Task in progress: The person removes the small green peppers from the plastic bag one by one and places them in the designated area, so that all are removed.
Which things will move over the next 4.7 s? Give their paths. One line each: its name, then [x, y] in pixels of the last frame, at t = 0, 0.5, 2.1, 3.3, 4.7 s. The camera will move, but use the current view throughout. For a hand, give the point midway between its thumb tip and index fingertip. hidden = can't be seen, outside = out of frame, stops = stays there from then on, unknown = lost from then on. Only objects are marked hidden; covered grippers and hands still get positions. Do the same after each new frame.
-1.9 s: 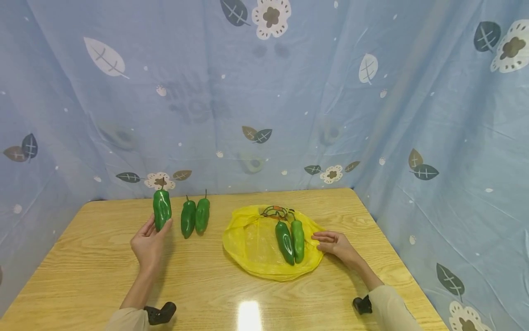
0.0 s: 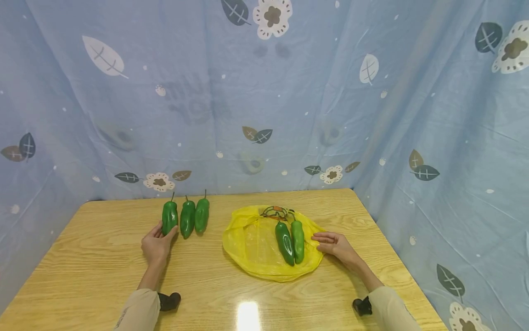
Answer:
left hand: [168, 226] [171, 227] [173, 226] [186, 233] [248, 241]

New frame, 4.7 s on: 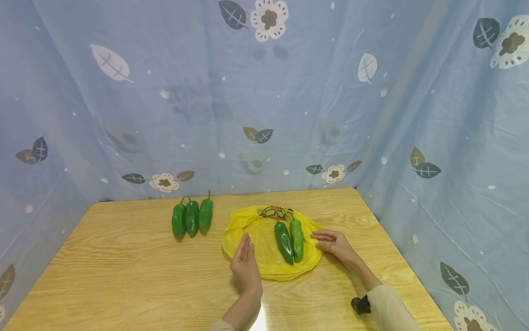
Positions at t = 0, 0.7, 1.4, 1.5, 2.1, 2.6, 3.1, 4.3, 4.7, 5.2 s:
dark green pepper: [283, 242] [283, 242] [284, 240] [284, 240] [282, 239] [279, 236] [273, 226] [244, 205] [223, 203] [200, 204]
left hand: [249, 240] [281, 236] [286, 240] [285, 240] [283, 240] [280, 237] [274, 229] [245, 208] [224, 206] [199, 206]

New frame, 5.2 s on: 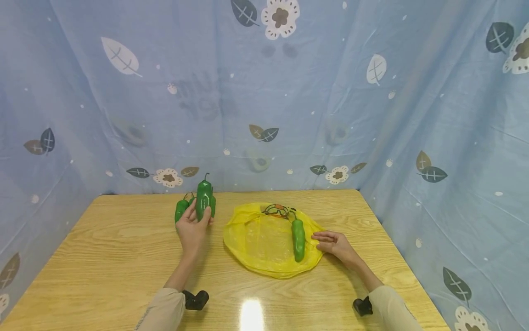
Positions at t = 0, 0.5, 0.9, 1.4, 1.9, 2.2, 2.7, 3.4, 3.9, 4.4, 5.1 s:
dark green pepper: [204, 200] [177, 200] [167, 206] [169, 210] [162, 214] [165, 214] [167, 215] [167, 220] stops
left hand: [203, 202] [176, 204] [165, 209] [166, 214] [159, 217] [162, 217] [165, 219] [161, 219] [165, 215] [196, 220] [240, 228]

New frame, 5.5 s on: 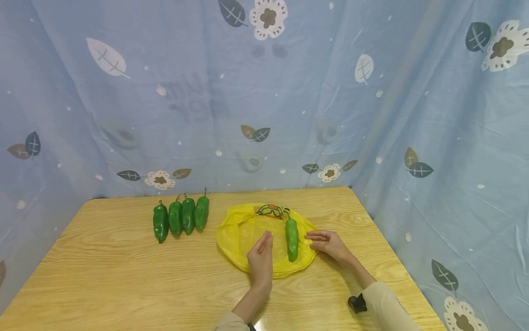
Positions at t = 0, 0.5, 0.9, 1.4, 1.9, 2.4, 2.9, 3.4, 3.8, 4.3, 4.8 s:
light green pepper: [292, 239] [292, 239] [292, 238] [293, 237] [291, 235] [294, 240] [289, 258] [278, 249] [261, 235] [218, 216] [170, 211]
left hand: [270, 236] [285, 239] [295, 244] [294, 242] [294, 241] [295, 245] [289, 263] [278, 257] [260, 244] [215, 228] [166, 220]

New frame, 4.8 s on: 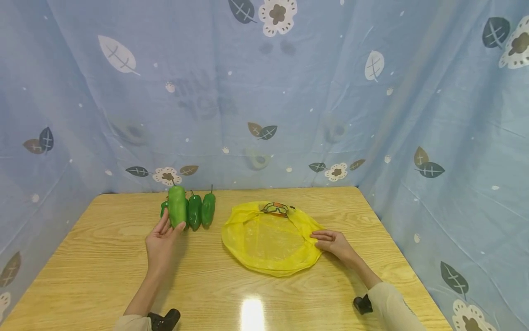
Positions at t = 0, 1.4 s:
light green pepper: [177, 207] [146, 219]
left hand: [174, 216] [140, 225]

